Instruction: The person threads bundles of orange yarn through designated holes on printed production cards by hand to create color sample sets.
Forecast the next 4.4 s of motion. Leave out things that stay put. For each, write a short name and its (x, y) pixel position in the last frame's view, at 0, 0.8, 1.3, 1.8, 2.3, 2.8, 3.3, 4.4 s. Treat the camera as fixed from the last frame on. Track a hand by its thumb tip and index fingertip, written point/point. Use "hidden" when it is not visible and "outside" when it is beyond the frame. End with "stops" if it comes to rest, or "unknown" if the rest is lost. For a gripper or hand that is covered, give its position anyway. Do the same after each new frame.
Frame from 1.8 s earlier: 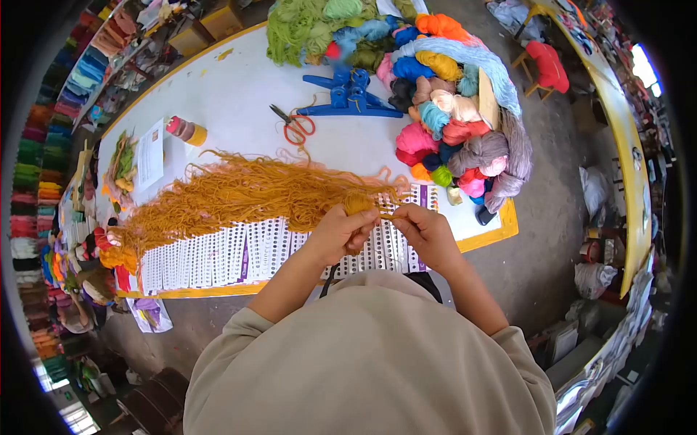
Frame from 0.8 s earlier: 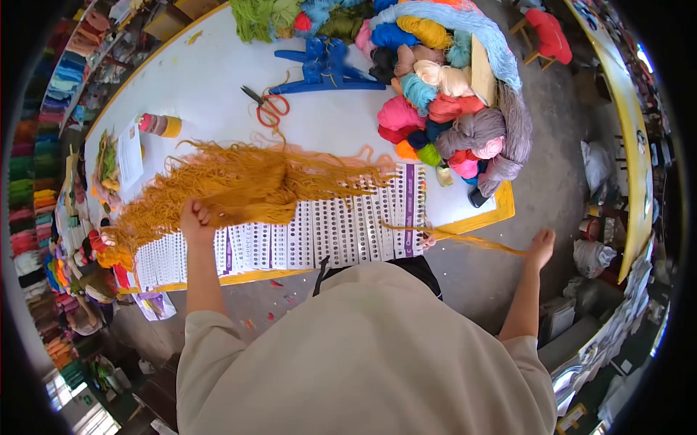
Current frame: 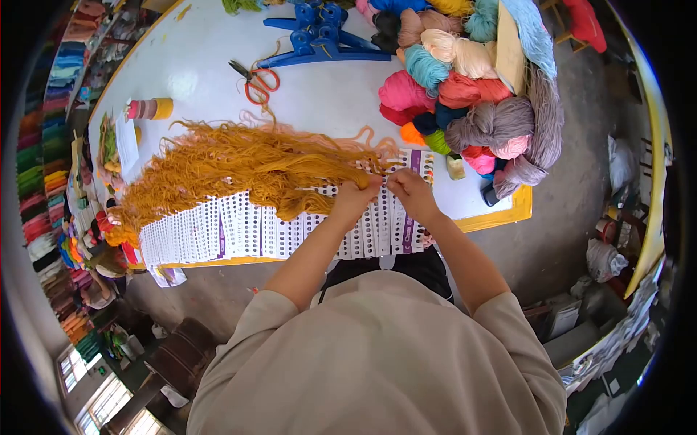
orange yarn bundle: (283, 171) (177, 248) (152, 248) (180, 255) (181, 260) (183, 257) (182, 251) (190, 245)
white punched card with purple stripe: (413, 204) (383, 225) stops
orange yarn strands: (383, 177) (291, 259) (277, 246) hidden hidden hidden hidden hidden
left hand: (378, 184)/(379, 186) (122, 273)/(119, 251) (150, 248)/(174, 216) (266, 292)/(290, 275) (256, 285)/(278, 277) (272, 292)/(294, 279) (269, 290)/(292, 275) (286, 282)/(304, 268)
right hand: (392, 184)/(394, 182) (417, 193)/(418, 193) (341, 238)/(341, 234) (284, 289)/(280, 280) (290, 300)/(286, 291) (297, 298)/(293, 292) (302, 287)/(298, 282) (306, 286)/(308, 278)

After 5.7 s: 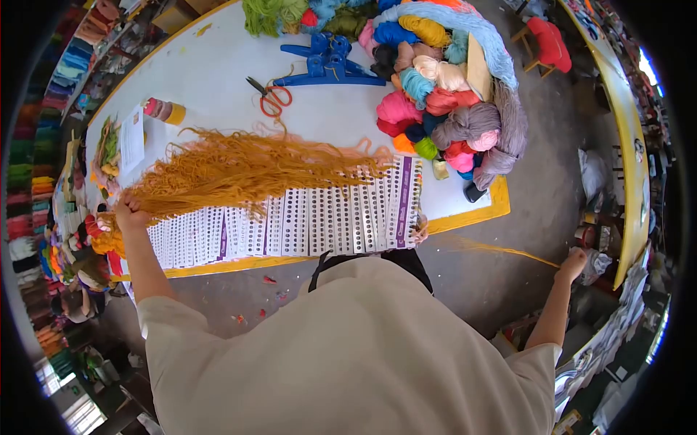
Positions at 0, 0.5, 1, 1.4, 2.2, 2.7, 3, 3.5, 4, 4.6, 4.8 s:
orange yarn bundle: (218, 179) (278, 166) (288, 166) (300, 164) (298, 164) (291, 155) (255, 150) (272, 165) (264, 171) stops
white punched card with purple stripe: (404, 201) (404, 201) (408, 197) (411, 194) (411, 190) (412, 187) (409, 190) (391, 171) stops
orange yarn strands: (510, 251) (384, 179) (381, 178) (386, 175) (386, 182) (348, 171) (340, 172) hidden hidden hidden hidden
left hand: (127, 188)/(129, 189) (361, 182)/(363, 184) (375, 185)/(374, 192) (385, 183)/(384, 189) (390, 187)/(394, 187) (289, 146)/(292, 149) (261, 142)/(269, 145) (341, 170)/(357, 166) (351, 189)/(360, 183) (345, 186)/(357, 180) (346, 184)/(358, 181)
right hand: (573, 244)/(571, 244) (393, 184)/(395, 183) (389, 181)/(391, 179) (391, 182)/(393, 179) (388, 185)/(388, 181) (384, 190)/(389, 183) (383, 190)/(389, 185) (358, 193)/(359, 186) (356, 198)/(356, 189) stops

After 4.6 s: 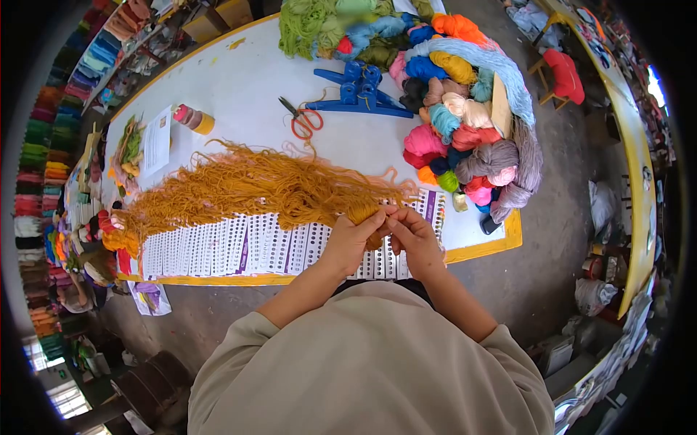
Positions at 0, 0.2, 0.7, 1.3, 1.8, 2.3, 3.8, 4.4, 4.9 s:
orange yarn bundle: (303, 194) (305, 194) (312, 194) (318, 190) (317, 191) (316, 193) (289, 203) (243, 189) (318, 183)
orange yarn strands: hidden hidden hidden hidden hidden hidden (425, 238) (509, 279) (463, 246)
left hand: (381, 214)/(391, 209) (382, 212)/(393, 210) (391, 214)/(399, 212) (394, 207)/(403, 206) (388, 204)/(398, 201) (395, 213)/(403, 210) (250, 184)/(253, 187) (146, 204)/(147, 212) (370, 204)/(376, 204)
right hand: (391, 220)/(389, 222) (393, 223)/(388, 221) (400, 223)/(397, 224) (411, 216)/(406, 217) (411, 216)/(407, 215) (404, 224)/(403, 221) (494, 252)/(493, 256) (563, 289)/(563, 294) (448, 239)/(446, 238)

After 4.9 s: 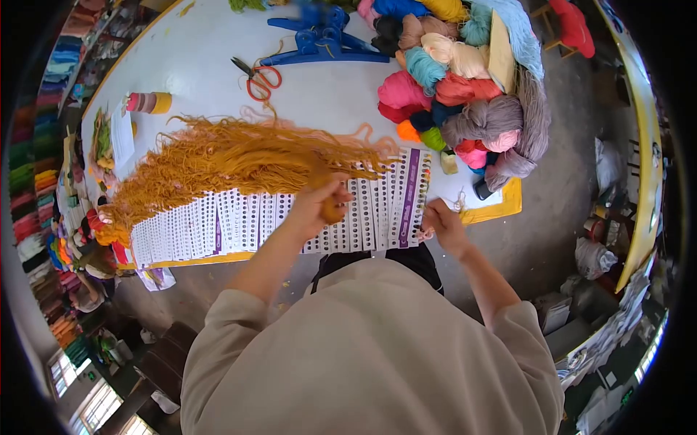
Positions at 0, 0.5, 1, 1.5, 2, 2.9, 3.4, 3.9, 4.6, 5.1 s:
orange yarn bundle: (267, 163) (288, 161) (299, 159) (292, 157) (298, 156) (278, 151) (276, 142) (257, 147) (233, 148) (227, 147)
white punched card with purple stripe: hidden hidden (415, 180) (413, 176) (410, 170) (410, 170) (410, 170) (343, 183) (336, 198) (336, 198)
orange yarn strands: (449, 221) (431, 219) (437, 216) (435, 218) (435, 217) (350, 162) (353, 162) (329, 151) (305, 158) (295, 156)
left hand: (330, 180)/(340, 177) (389, 183)/(388, 187) (394, 176)/(393, 185) (374, 168)/(371, 172) (397, 178)/(401, 173) (283, 145)/(291, 156) (282, 150)/(290, 156) (235, 139)/(246, 135) (187, 150)/(183, 128) (177, 146)/(166, 137)
right hand: (431, 212)/(430, 210) (401, 178)/(403, 175) (401, 174)/(403, 171) (399, 174)/(404, 176) (398, 173)/(401, 172) (396, 166)/(398, 170) stops

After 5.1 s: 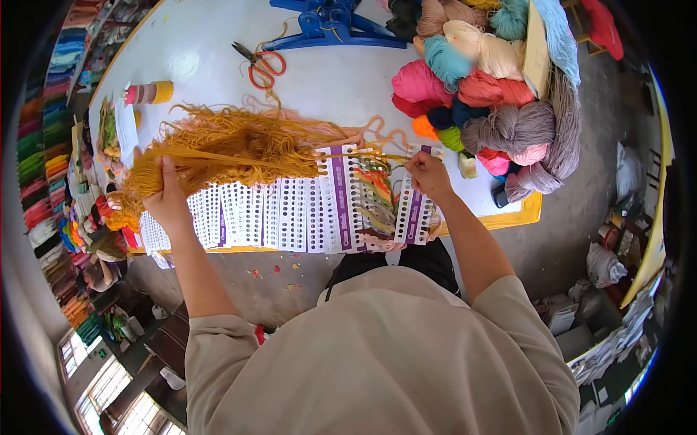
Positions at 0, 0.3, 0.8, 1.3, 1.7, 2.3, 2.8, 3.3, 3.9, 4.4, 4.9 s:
orange yarn bundle: (218, 152) (231, 150) (257, 153) (249, 152) (255, 151) (256, 153) (262, 152) (265, 152) (266, 151) stops
white punched card with purple stripe: (342, 197) (342, 197) (348, 198) (355, 200) (371, 199) (373, 202) (371, 209) (373, 209) (373, 209) (373, 209) hidden
left hand: (163, 158)/(153, 146) (210, 161)/(219, 164) (338, 196)/(332, 196) (341, 193)/(331, 190) (357, 195)/(349, 194) (347, 186)/(353, 186) (343, 171)/(350, 175) (353, 174)/(357, 177) (351, 174)/(355, 177) (360, 179)/(362, 182) (376, 183)/(375, 181)
right hand: (407, 166)/(411, 170) (407, 166)/(411, 170) (406, 198)/(430, 170) (422, 191)/(430, 183) (414, 184)/(416, 181) (407, 189)/(415, 181) (419, 189)/(430, 182) stops

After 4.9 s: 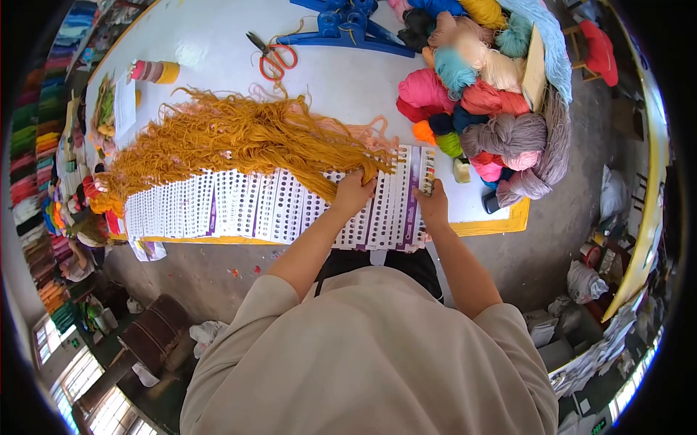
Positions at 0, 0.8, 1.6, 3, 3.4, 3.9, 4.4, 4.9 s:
left hand: (375, 181)/(373, 179) (390, 186)/(371, 173) (397, 187)/(372, 172) (397, 186)/(372, 173) (398, 186)/(373, 173) (396, 186)/(373, 172) (343, 151)/(343, 150) (331, 200)/(329, 204)
right hand: (415, 191)/(425, 186) (420, 189)/(430, 186) (424, 191)/(436, 189) (420, 194)/(437, 180) (414, 197)/(419, 170) (411, 197)/(419, 161) stops

